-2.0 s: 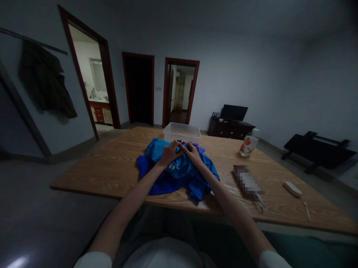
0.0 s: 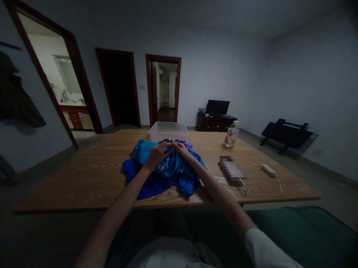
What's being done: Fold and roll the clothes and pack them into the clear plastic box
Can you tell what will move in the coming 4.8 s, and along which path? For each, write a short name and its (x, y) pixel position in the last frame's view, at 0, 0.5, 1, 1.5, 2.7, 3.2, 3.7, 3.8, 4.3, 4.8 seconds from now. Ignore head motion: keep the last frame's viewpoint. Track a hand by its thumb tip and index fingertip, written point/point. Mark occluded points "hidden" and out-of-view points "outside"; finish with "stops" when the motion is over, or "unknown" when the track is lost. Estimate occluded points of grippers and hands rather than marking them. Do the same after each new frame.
light blue T-shirt with white print: (159, 157) (157, 156) (157, 156) (158, 156) (158, 155) (159, 153) (160, 154) (160, 154) (159, 155) (162, 148)
right hand: (173, 143)/(170, 144) (172, 145)/(170, 145) (169, 148)/(169, 144) (171, 148)/(168, 142) (169, 150)/(168, 141) (172, 144)/(171, 141) (174, 145)/(173, 140) (174, 146)/(172, 140) (170, 151)/(166, 145) (172, 136)/(171, 131)

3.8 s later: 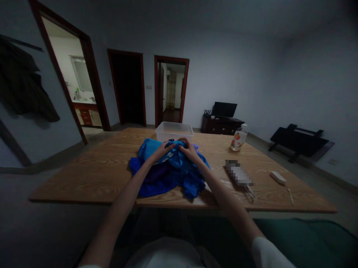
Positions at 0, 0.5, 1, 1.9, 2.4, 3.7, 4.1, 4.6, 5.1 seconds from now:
light blue T-shirt with white print: (166, 153) (165, 154) (169, 148) (174, 151) (173, 154) (173, 174) stops
left hand: (174, 144)/(175, 143) (173, 143)/(174, 146) (177, 133)/(175, 132) (186, 125)/(181, 122) (183, 132)/(183, 123) (174, 141)/(175, 135) (177, 142)/(178, 138) (174, 142)/(173, 141) (173, 143)/(171, 138)
right hand: (180, 147)/(179, 141) (176, 151)/(172, 145) (179, 137)/(178, 132) (188, 124)/(184, 117) (187, 131)/(186, 121) (181, 138)/(181, 131) (184, 147)/(185, 136) (192, 138)/(191, 135) (184, 144)/(181, 142)

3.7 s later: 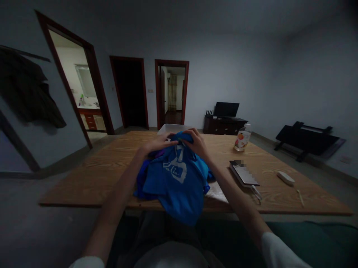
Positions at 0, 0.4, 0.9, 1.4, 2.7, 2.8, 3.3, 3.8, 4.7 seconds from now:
left hand: (176, 143)/(177, 136) (180, 144)/(181, 139) (177, 144)/(176, 142) (176, 145)/(173, 140) (178, 150)/(180, 143) (177, 150)/(181, 142) (180, 148)/(181, 143) (179, 147)/(180, 144) (173, 147)/(177, 145)
right hand: (183, 139)/(183, 132) (187, 148)/(187, 138) (194, 139)/(193, 137) (187, 146)/(184, 143) (185, 152)/(185, 142) (186, 151)/(185, 141) (186, 150)/(184, 144) (186, 152)/(184, 143) (181, 153)/(181, 146)

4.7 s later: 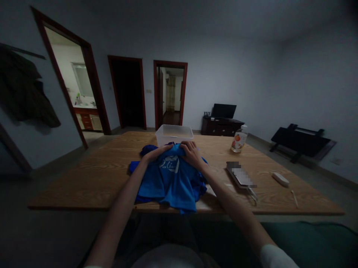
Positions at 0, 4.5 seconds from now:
light blue T-shirt with white print: (171, 176) (176, 146)
left hand: (171, 148)/(175, 146) (182, 141)/(178, 133)

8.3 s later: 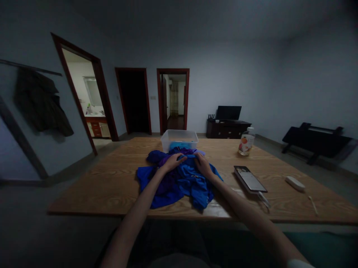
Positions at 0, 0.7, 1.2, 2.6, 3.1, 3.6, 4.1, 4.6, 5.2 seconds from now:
medium blue sports garment: (196, 178) (191, 173) (190, 174) (188, 173) (189, 175) (191, 171) (191, 173) (192, 179) (192, 180)
left hand: (185, 157)/(186, 157) (172, 147)/(176, 148) (172, 147)/(177, 151) (168, 147)/(170, 149) (174, 152)/(178, 156) unknown
right hand: (195, 158)/(192, 156) (199, 157)/(197, 153) (200, 154)/(200, 154) (199, 155)/(199, 157) (199, 156)/(198, 154) (212, 147)/(211, 147) (211, 150)/(208, 147) (200, 154)/(198, 150) (195, 157)/(194, 155)

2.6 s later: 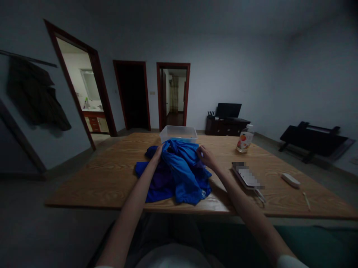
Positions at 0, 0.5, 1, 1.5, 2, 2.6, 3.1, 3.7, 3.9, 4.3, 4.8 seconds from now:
medium blue sports garment: (186, 168) (187, 170) (189, 166) (189, 168) (188, 174) stops
left hand: (167, 142)/(169, 144) (173, 147)/(176, 152) unknown
right hand: (198, 151)/(198, 153) (197, 152)/(197, 150) (211, 143)/(210, 143) (210, 146)/(207, 143) (198, 150)/(197, 146) (193, 153)/(193, 151) stops

